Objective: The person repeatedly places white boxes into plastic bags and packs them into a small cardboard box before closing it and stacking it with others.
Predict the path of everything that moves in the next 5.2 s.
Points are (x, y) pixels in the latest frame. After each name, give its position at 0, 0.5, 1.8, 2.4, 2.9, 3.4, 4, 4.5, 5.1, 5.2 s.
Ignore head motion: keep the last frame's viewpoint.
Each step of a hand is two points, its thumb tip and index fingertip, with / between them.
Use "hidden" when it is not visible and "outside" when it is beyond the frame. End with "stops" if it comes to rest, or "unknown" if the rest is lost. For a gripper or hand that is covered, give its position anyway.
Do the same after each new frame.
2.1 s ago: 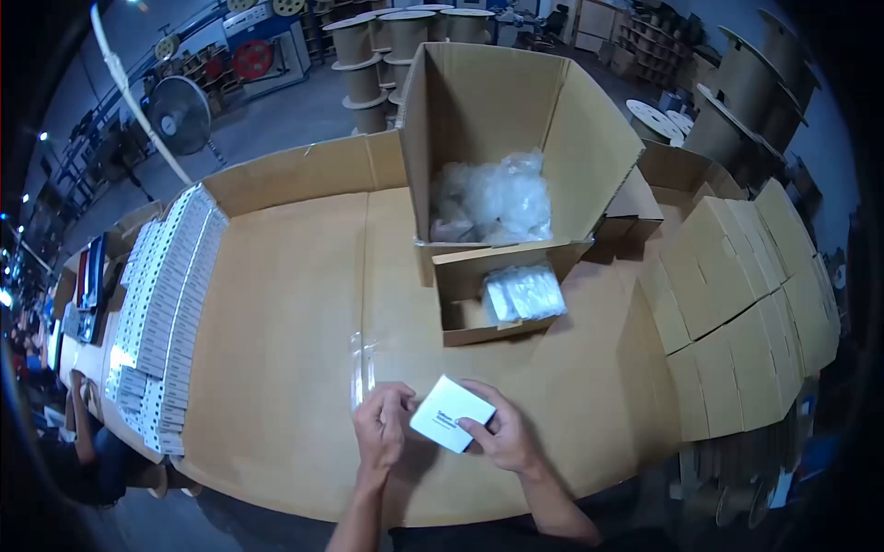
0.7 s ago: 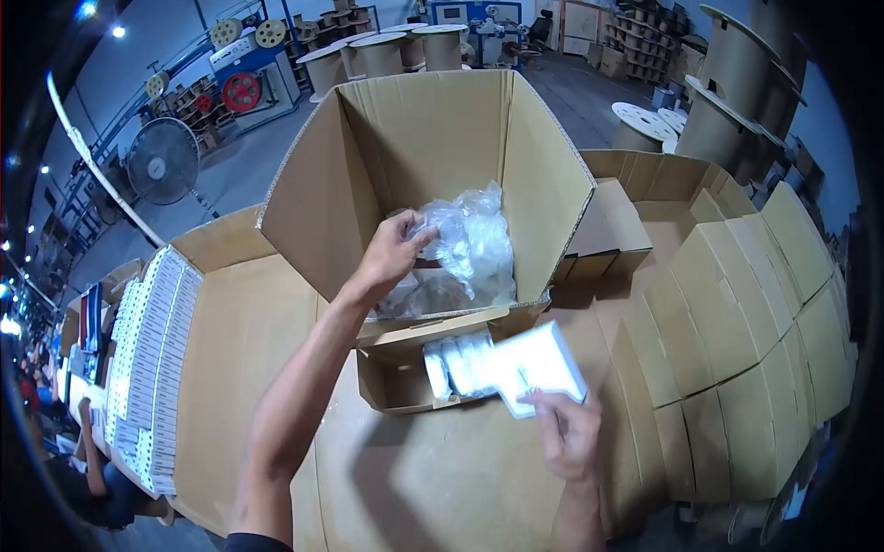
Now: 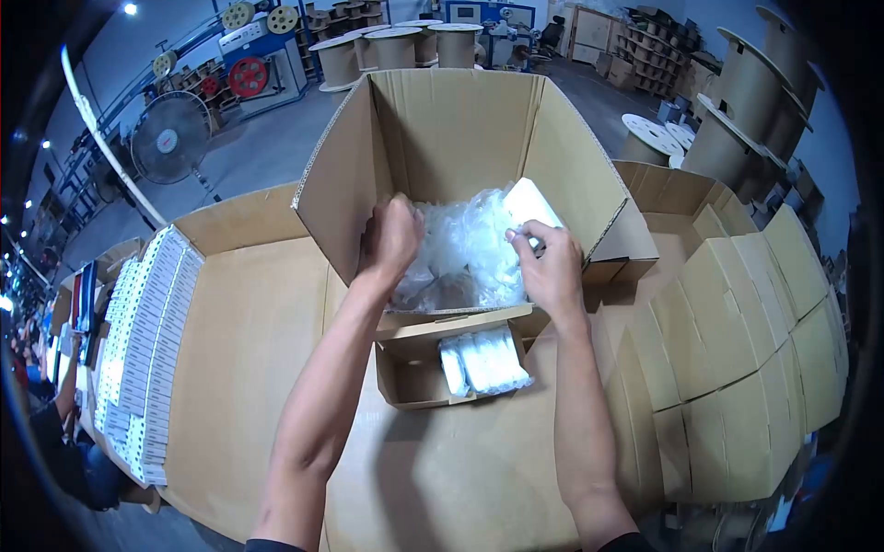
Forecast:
small white box with logo: (532, 211) (535, 269) (456, 483) (466, 491) (457, 492) (444, 492) (455, 484) (451, 476) (437, 474) (434, 477)
clear plastic bag: (431, 241) (461, 324) (430, 512) (432, 510) (414, 512) (407, 513) (406, 504) (410, 502) (423, 510) (421, 510)
left hand: (421, 204)/(406, 215) (433, 320)/(422, 337) (414, 510)/(403, 505) (416, 496)/(425, 484) (399, 496)/(395, 488) (408, 495)/(409, 485) (370, 464)/(384, 460) (421, 510)/(404, 482) (430, 516)/(418, 489) (429, 516)/(417, 487)
right hand: (512, 236)/(519, 236) (531, 298)/(523, 303) (452, 497)/(453, 501) (454, 507)/(459, 510) (436, 514)/(449, 514) (422, 518)/(436, 512) (434, 512)/(443, 506) (447, 508)/(450, 490) (450, 491)/(480, 467) (449, 492)/(474, 471)

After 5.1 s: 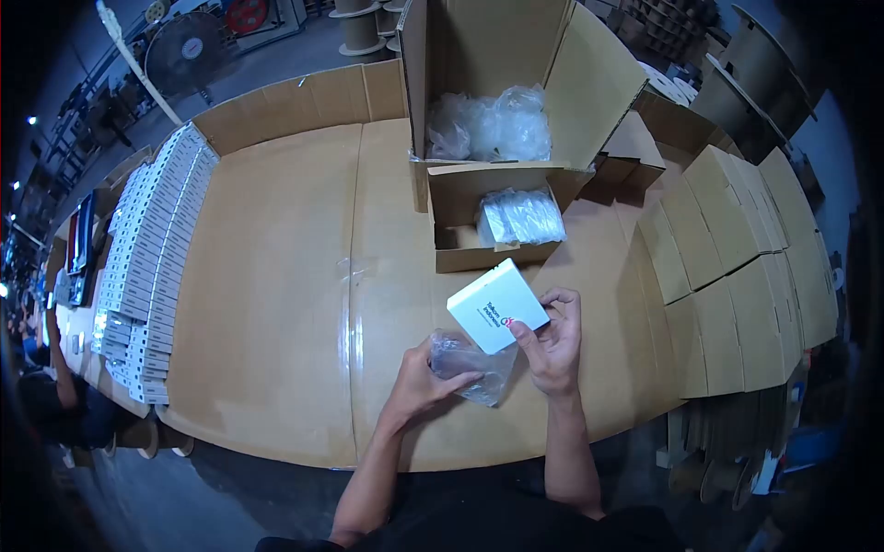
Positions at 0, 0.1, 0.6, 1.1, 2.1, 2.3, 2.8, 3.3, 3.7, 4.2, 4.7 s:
small white box with logo: (497, 306) (493, 312) (477, 329) (467, 334) (465, 350) (472, 349) (465, 350) (467, 352) (490, 218) (488, 216) (502, 221)
clear plastic bag: (471, 368) (469, 368) (470, 374) (463, 372) (465, 352) (469, 350) (461, 349) (464, 354) (487, 215) (488, 216) (502, 221)
left hand: (479, 375)/(465, 344) (478, 374)/(464, 342) (470, 365)/(458, 339) (426, 333)/(443, 322) (461, 349)/(455, 337) (454, 345)/(444, 348) (443, 334)/(432, 347) (455, 367)/(454, 339) (373, 367)/(351, 335) (209, 337)/(198, 323) (123, 332)/(111, 313)
right hand: (512, 324)/(540, 296) (509, 328)/(532, 303) (495, 326)/(506, 310) (485, 358)/(491, 316) (479, 351)/(473, 345) (500, 339)/(497, 339) (477, 360)/(469, 343) (490, 361)/(485, 340) (503, 252)/(521, 225) (487, 235)/(496, 221) (507, 229)/(519, 221)

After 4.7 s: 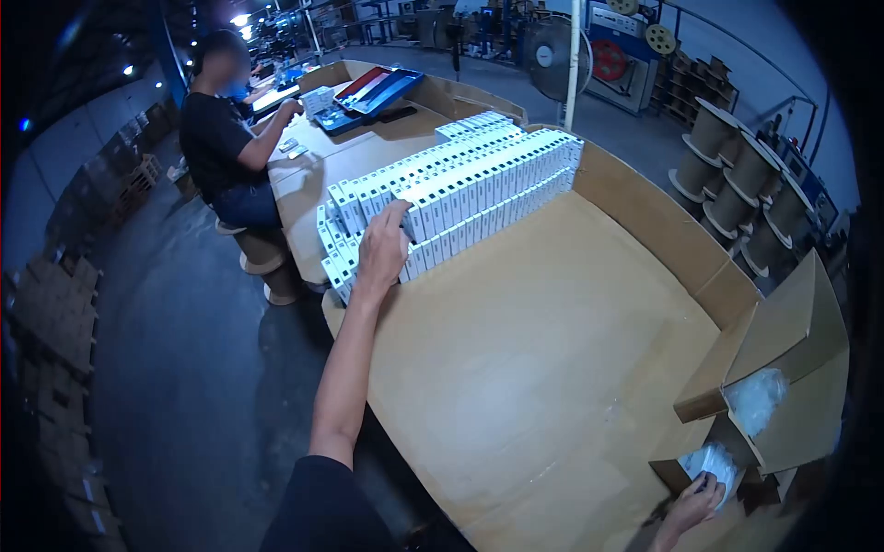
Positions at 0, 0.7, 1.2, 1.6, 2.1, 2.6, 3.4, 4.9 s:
small white box with logo: (406, 221) (406, 231) (554, 426) (658, 534) (674, 541) (697, 536) (663, 532) (638, 530)
clear plastic bag: hidden hidden hidden hidden (774, 410) (673, 519) (623, 542) (615, 525)
left hand: (397, 233)/(405, 207) (413, 226)/(402, 214) (531, 440)/(522, 424) (731, 451)/(734, 443) (774, 401)/(775, 395) (684, 502)/(681, 501) (599, 519)/(610, 513) (611, 516)/(606, 510)
right hand: (704, 477)/(712, 477) (689, 485)/(707, 475) (614, 511)/(645, 479) (658, 543)/(673, 528) outside/(678, 542) (668, 550)/(686, 536) (663, 543)/(646, 543) (625, 540)/(616, 543)

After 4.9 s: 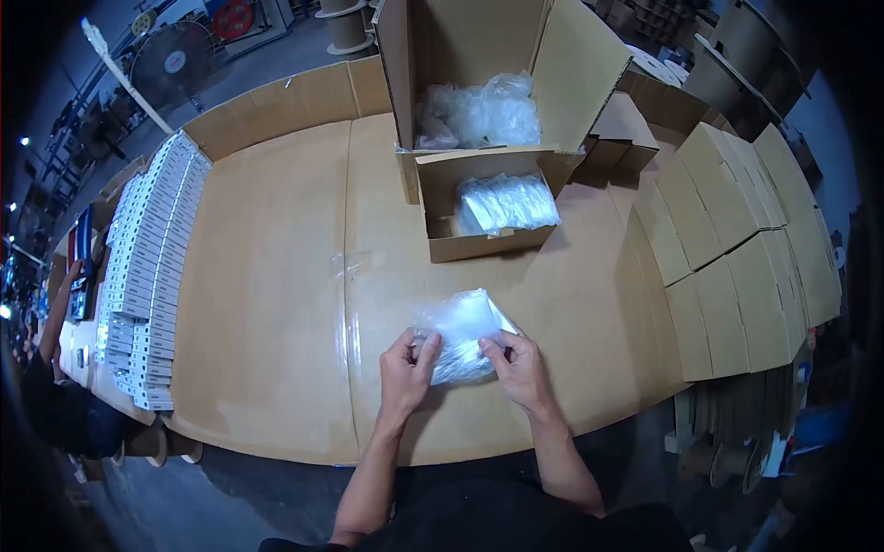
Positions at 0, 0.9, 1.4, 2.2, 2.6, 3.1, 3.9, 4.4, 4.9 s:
small white box with logo: (483, 322) (492, 330) (481, 324) (489, 315) (476, 327) (461, 326) (460, 330) (467, 345) (466, 347)
clear plastic bag: (454, 341) (452, 364) (440, 338) (457, 360) (461, 362) (455, 361) (459, 331) (463, 345) (460, 343)
left hand: (437, 340)/(431, 338) (453, 305)/(443, 303) (458, 355)/(432, 323) (464, 375)/(441, 335) (466, 371)/(450, 338) (420, 333)/(432, 317) (412, 326)/(418, 297) (452, 347)/(442, 348) (442, 337)/(428, 351)
right hand: (481, 343)/(482, 350) (484, 358)/(492, 359) (471, 357)/(476, 351) (507, 324)/(528, 299) (493, 319)/(500, 301) (473, 354)/(485, 304) (482, 335)/(493, 290) (490, 346)/(486, 343) (474, 362)/(461, 342)

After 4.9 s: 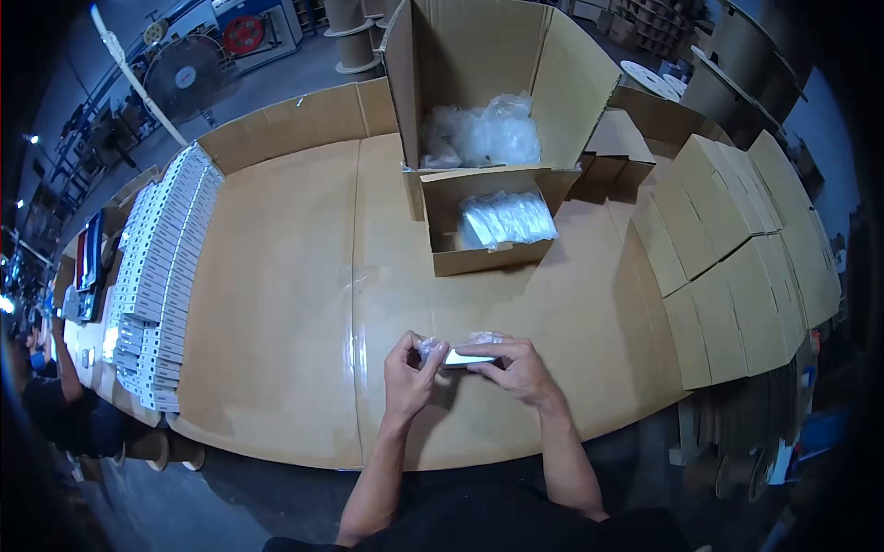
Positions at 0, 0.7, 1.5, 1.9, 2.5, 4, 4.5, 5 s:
small white box with logo: (467, 356) (461, 359) (468, 217) (488, 220) (469, 226) stops
clear plastic bag: (461, 352) (458, 361) (467, 216) (488, 220) (469, 226) stops
small white box with logo: hidden hidden hidden hidden (136, 321) (532, 307) stops
clear plastic bag: hidden hidden hidden hidden hidden hidden (475, 137) (465, 108)
left hand: (444, 344)/(431, 357) (458, 371)/(450, 337) (243, 375)/(214, 356) (210, 350)/(190, 336) (137, 330)/(124, 319) (468, 161)/(469, 154) (469, 132)/(463, 133) (457, 103)/(452, 99)
right hand: (474, 369)/(462, 349) (487, 375)/(470, 353) (472, 244)/(477, 230) (475, 240)/(484, 234) (440, 247)/(460, 214) (547, 311)/(546, 291) (546, 313)/(543, 296) (554, 312)/(548, 306)

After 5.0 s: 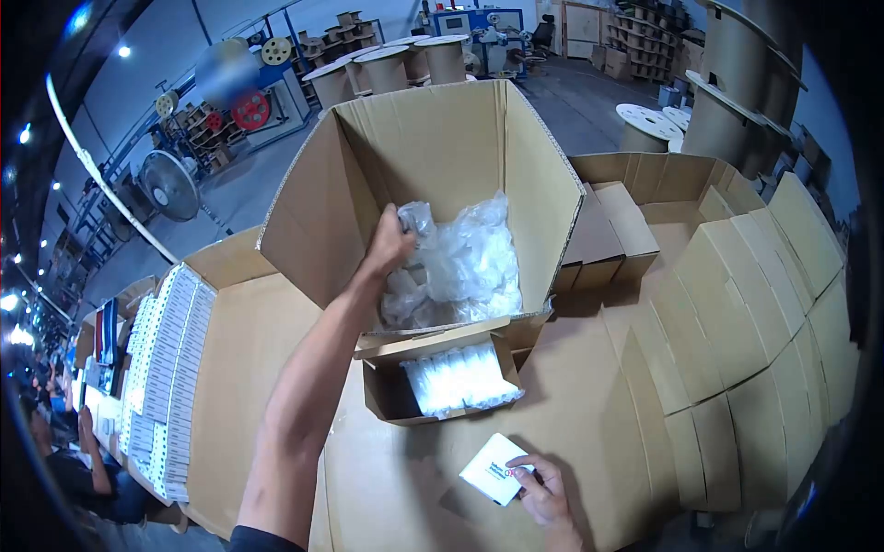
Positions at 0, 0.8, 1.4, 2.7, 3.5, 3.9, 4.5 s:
small white box with logo: (497, 469) (422, 478) (405, 546) (434, 521) (426, 508) (466, 492) (411, 512)
clear plastic bag: (421, 232) (412, 505) (393, 521) (413, 530) (413, 524) (409, 525) (422, 538)
left hand: (411, 228)/(406, 223) (406, 510)/(402, 487) (350, 484)/(363, 487) (402, 508)/(397, 501) (418, 537)/(394, 506) (415, 533)/(398, 508) (427, 540)/(416, 503)
right hand: (515, 472)/(507, 465) (426, 514)/(431, 492) (404, 550)/(425, 549) (421, 533)/(428, 526) (422, 527)/(429, 515) (475, 507)/(476, 488) (436, 521)/(450, 505)

